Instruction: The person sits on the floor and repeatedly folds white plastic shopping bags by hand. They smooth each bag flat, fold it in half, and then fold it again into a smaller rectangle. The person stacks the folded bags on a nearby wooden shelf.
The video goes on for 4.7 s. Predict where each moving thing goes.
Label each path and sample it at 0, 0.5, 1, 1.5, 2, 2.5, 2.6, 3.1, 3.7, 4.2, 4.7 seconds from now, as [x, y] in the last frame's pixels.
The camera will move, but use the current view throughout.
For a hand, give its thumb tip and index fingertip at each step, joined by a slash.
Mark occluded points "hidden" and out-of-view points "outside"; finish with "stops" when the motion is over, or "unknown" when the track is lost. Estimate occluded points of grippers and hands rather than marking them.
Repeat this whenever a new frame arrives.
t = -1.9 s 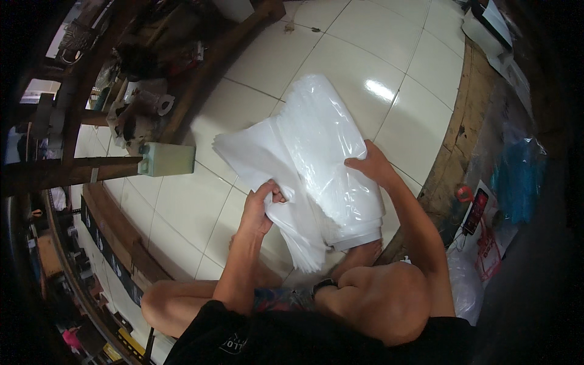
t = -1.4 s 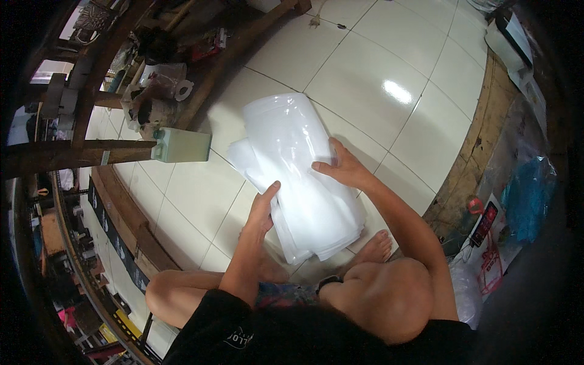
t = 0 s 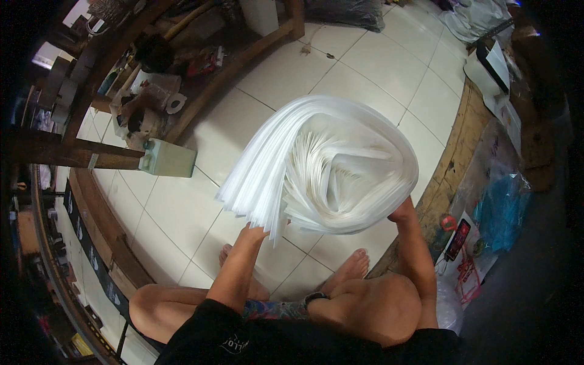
stack of white plastic shopping bags: [321, 166] [292, 164] [321, 128] [317, 129] [325, 118] [339, 112] [343, 114] [329, 158] [328, 152] [328, 158] [324, 163]
left hand: [285, 209]/[277, 189] [279, 213]/[270, 192] [275, 202]/[265, 180] [285, 200]/[272, 173] [292, 204]/[282, 179] [293, 199]/[283, 183] [296, 201]/[288, 185] [317, 212]/[311, 183] [323, 207]/[316, 181] [315, 207]/[306, 177] [311, 202]/[302, 182]
right hand: [358, 203]/[380, 144] [294, 233]/[285, 111] [243, 232]/[236, 131] [243, 230]/[240, 125] [254, 217]/[259, 104] [270, 183]/[288, 80] [275, 179]/[291, 84] [329, 154]/[349, 70] [297, 174]/[304, 83] [332, 117]/[355, 28] [280, 104]/[315, 21]

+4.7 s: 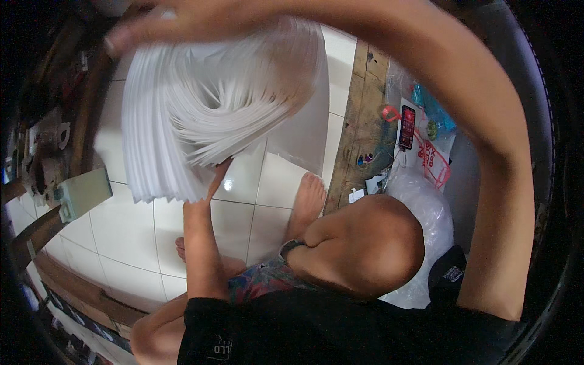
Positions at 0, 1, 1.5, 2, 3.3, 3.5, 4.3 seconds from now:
stack of white plastic shopping bags: [217, 105] [197, 106] [204, 99] [231, 91] [231, 84] [224, 86] [213, 89]
left hand: [223, 151]/[205, 136] [227, 149]/[206, 129] [231, 151]/[214, 131] [240, 147]/[217, 126] [236, 148]/[216, 125] [235, 145]/[218, 124] [233, 151]/[219, 131]
right hand: [84, 63]/outside [168, 113]/outside [165, 136]/outside unknown

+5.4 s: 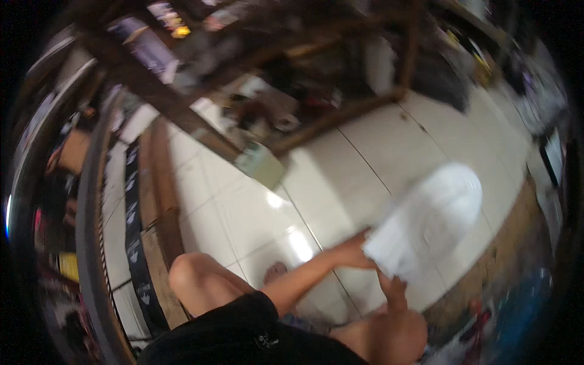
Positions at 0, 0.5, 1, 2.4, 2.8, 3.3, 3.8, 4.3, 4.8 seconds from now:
stack of white plastic shopping bags: [424, 222] [392, 210] [368, 196] [375, 226] [381, 222] [373, 222] stops
left hand: [377, 269]/[383, 243] [341, 257]/[351, 241] [322, 251]/[318, 249] [321, 194]/[324, 199] [315, 199]/[311, 201] [316, 201]/[314, 204] [317, 207]/[316, 208] [313, 212]/[300, 198] [311, 204]/[301, 198]
right hand: [378, 265]/[393, 248] [372, 239]/[414, 231] [372, 235]/[417, 231] [423, 229]/[432, 219] [350, 235]/[350, 225] [409, 232]/[408, 229] [440, 229]/[447, 225] [435, 231]/[447, 224] [447, 239]/[463, 236]

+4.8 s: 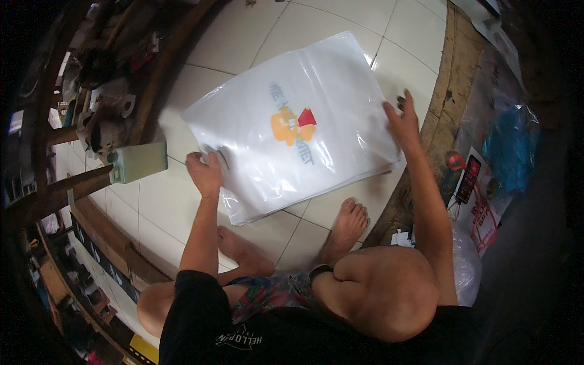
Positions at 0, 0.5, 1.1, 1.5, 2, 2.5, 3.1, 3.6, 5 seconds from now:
left hand: [211, 153]/[199, 155] [305, 48]/[290, 39] [316, 56]/[303, 53] [306, 56]/[295, 55] stops
right hand: [385, 104]/[405, 93] [361, 183]/[357, 185] [360, 176]/[356, 178] [368, 178]/[369, 178] [369, 168]/[366, 171] [368, 166]/[369, 169] [364, 165]/[361, 165] [360, 170]/[362, 166] [370, 167]/[370, 172]

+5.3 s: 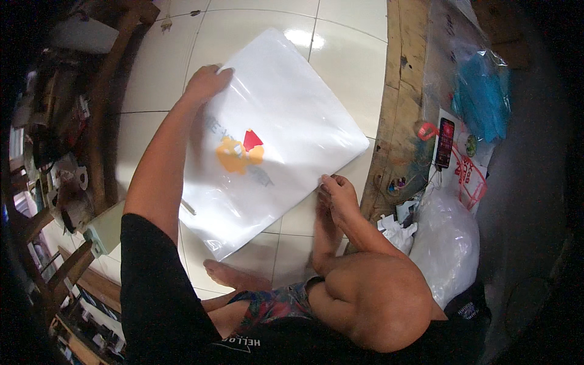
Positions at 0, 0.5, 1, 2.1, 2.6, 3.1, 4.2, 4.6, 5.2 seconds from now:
left hand: [229, 71]/[218, 70] [234, 72]/[226, 70] [157, 178]/[140, 182] [189, 192]/[179, 200] [182, 198]/[171, 204] [178, 200]/[167, 207] [237, 195]/[211, 180] [324, 161]/[300, 138] [234, 205]/[209, 195]
right hand: [324, 177]/[325, 180] [320, 173]/[323, 172] [356, 102]/[369, 89] [312, 87]/[327, 83] [305, 156]/[306, 120] [303, 167]/[302, 128] [311, 155]/[307, 122] unknown

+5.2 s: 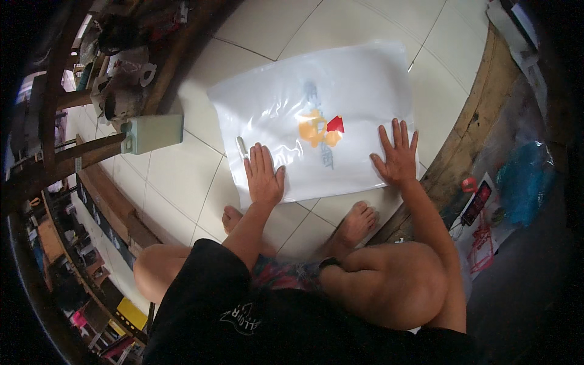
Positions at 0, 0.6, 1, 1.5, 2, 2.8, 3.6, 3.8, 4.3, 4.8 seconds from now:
left hand: [281, 168]/[262, 147] [298, 161]/[282, 140] [361, 127]/[343, 96] [287, 127]/[268, 107] [288, 133]/[268, 112] [304, 110]/[281, 84] [229, 134]/[206, 131] [243, 147]/[225, 149] [244, 144]/[228, 143] [243, 134]/[251, 135]
right hand: [372, 155]/[382, 127] [359, 122]/[366, 88] [359, 122]/[364, 89] [359, 119]/[363, 86] [360, 85]/[369, 53] [363, 89]/[369, 59] [386, 76]/[406, 57] [398, 121]/[414, 109] [393, 117]/[405, 109] [399, 122]/[403, 112]

